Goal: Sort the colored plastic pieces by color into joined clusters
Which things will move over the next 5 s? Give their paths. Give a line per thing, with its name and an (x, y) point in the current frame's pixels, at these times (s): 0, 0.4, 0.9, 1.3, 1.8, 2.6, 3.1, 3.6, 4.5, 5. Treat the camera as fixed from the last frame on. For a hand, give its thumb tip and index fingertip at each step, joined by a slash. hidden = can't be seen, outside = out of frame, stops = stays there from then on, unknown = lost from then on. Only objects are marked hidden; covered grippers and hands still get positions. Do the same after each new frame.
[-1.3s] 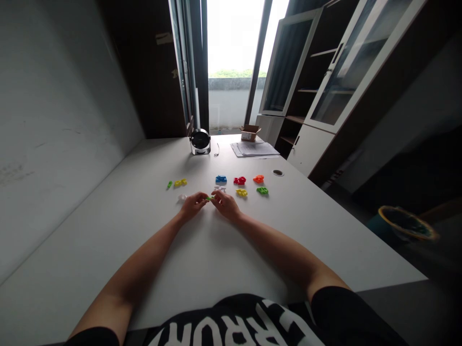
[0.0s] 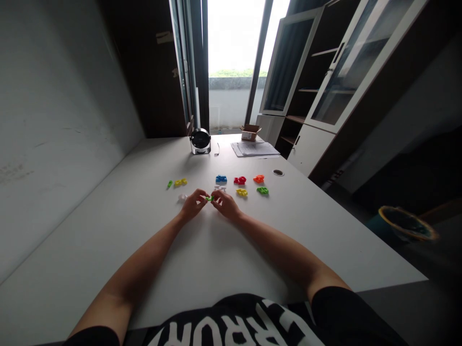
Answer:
green plastic piece: (209, 199) (209, 198) (210, 199) (250, 181) (260, 191) (261, 190) (261, 190) hidden hidden hidden
white plastic piece: (182, 199) (182, 199) (182, 199) (182, 199) (182, 199) (182, 199) (183, 197) (184, 195) (206, 202) (206, 199)
left hand: (208, 201)/(207, 197) (208, 201)/(208, 198) (207, 201)/(208, 195) (206, 202)/(209, 197) (207, 202)/(210, 198) (208, 203)/(211, 201) (194, 196)/(199, 194) (186, 196)/(187, 192) (203, 203)/(207, 198) (204, 199)/(204, 198)
right hand: (213, 202)/(212, 198) (212, 200)/(212, 197) (213, 202)/(212, 198) (250, 186)/(250, 183) (258, 194)/(259, 190) (260, 194)/(261, 188) (260, 193)/(260, 185) (253, 189)/(250, 188) (210, 204)/(210, 205) (209, 201)/(209, 201)

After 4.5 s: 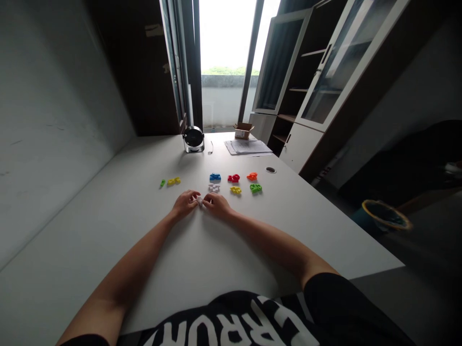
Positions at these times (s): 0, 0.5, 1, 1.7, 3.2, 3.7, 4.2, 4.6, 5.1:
white plastic piece: (199, 200) (200, 197) (200, 195) (202, 195) (215, 190) stops
yellow plastic piece: (170, 182) (170, 182) (170, 182) (170, 182) (170, 182) (170, 182) (170, 182) (173, 181) (181, 189)
yellow plastic piece: (177, 181) (177, 181) (177, 181) (177, 181) (177, 181) (177, 181) (177, 181) (178, 179) (184, 187)
left hand: (197, 201)/(200, 196) (197, 197)/(197, 196) (196, 197)/(198, 193) (200, 195)/(201, 194) (200, 199)/(203, 198) (200, 200)/(203, 198) (186, 192)/(189, 191) (177, 184)/(173, 175) (185, 189)/(187, 183)
right hand: (203, 202)/(204, 203) (203, 199)/(202, 199) (203, 199)/(204, 197) (204, 200)/(203, 195) (215, 192)/(213, 188) (215, 192)/(213, 187) (217, 190)/(215, 186) (205, 201)/(203, 202) (208, 197)/(206, 199)

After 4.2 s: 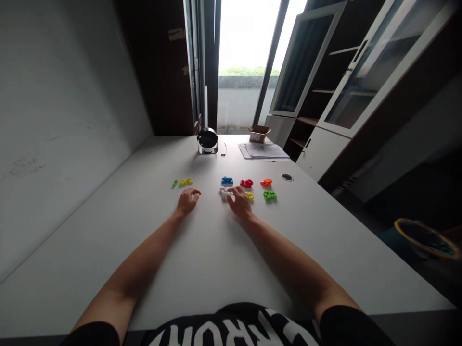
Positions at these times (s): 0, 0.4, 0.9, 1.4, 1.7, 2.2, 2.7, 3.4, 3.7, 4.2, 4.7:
yellow plastic piece: (183, 183) (186, 183) (193, 191) (202, 202) (202, 204) (206, 204) (212, 204) stops
yellow plastic piece: (189, 181) (191, 181) (196, 189) (205, 200) (205, 201) (210, 201) hidden hidden hidden hidden hidden
left hand: (198, 194)/(201, 194) (190, 185)/(186, 177) (197, 192)/(200, 186) (202, 204)/(208, 193) (197, 203)/(205, 197) (203, 206)/(206, 201) (209, 207)/(211, 203) (212, 207)/(215, 200) stops
right hand: (230, 195)/(228, 191) (217, 206)/(215, 207) (220, 202)/(218, 204) (219, 209)/(217, 211) (219, 211)/(216, 213) (218, 211)/(216, 213) (217, 206)/(218, 206) (218, 207)/(218, 206) (220, 207)/(218, 204) (220, 207)/(218, 198) (216, 209)/(217, 203)

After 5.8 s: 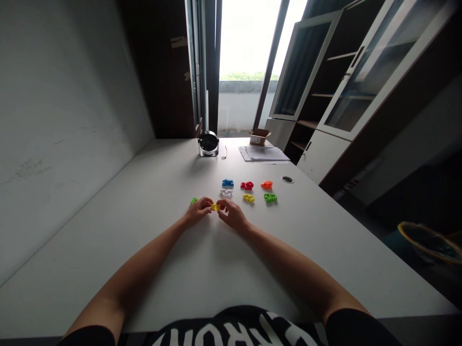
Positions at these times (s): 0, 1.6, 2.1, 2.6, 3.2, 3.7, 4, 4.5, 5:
yellow plastic piece: (214, 207) (243, 201) (242, 200) (242, 200) (243, 199) hidden hidden hidden hidden
yellow plastic piece: hidden hidden (210, 201) (210, 201) (211, 203) (214, 212) (218, 213) stops
left hand: (213, 209)/(214, 204) (214, 209)/(216, 206) (214, 210)/(216, 209) (202, 202)/(205, 202) (206, 209)/(213, 201) (212, 212)/(216, 209) (216, 215)/(217, 212) stops
right hand: (219, 211)/(217, 207) (245, 204)/(245, 201) (244, 201)/(246, 200) (245, 200)/(246, 200) (227, 212)/(228, 214) (223, 216)/(223, 213) (222, 217)/(222, 213) (222, 216)/(223, 215) (223, 214)/(222, 212)

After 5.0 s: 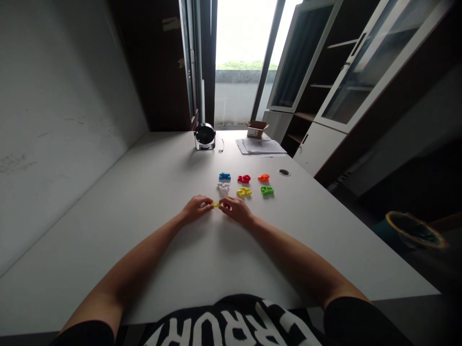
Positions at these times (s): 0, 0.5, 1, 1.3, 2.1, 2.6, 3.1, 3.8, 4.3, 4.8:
yellow plastic piece: (216, 205) (216, 205) (218, 204) (216, 203) (199, 227) (199, 227) (199, 227) (214, 204) (215, 203) (217, 203)
left hand: (214, 206)/(214, 206) (211, 208)/(213, 206) (213, 207)/(216, 204) (212, 207)/(216, 202) (213, 208)/(215, 209) (208, 226)/(211, 220) (199, 231)/(200, 224) (215, 204)/(214, 200) (217, 204)/(213, 201) (214, 201)/(212, 199)

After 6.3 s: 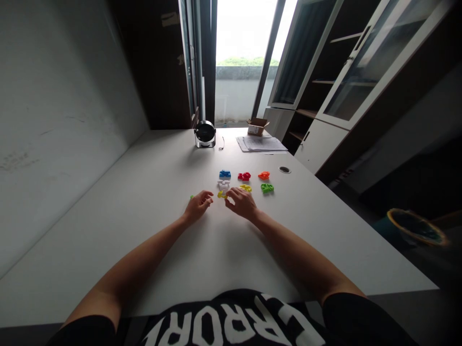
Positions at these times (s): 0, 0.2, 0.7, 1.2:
yellow plastic piece: (222, 195) (246, 186) stops
left hand: (211, 200)/(213, 196) (204, 196)/(207, 195) (198, 198)/(201, 194) (195, 199)/(202, 193)
right hand: (228, 199)/(228, 198) (245, 188)/(246, 187) stops

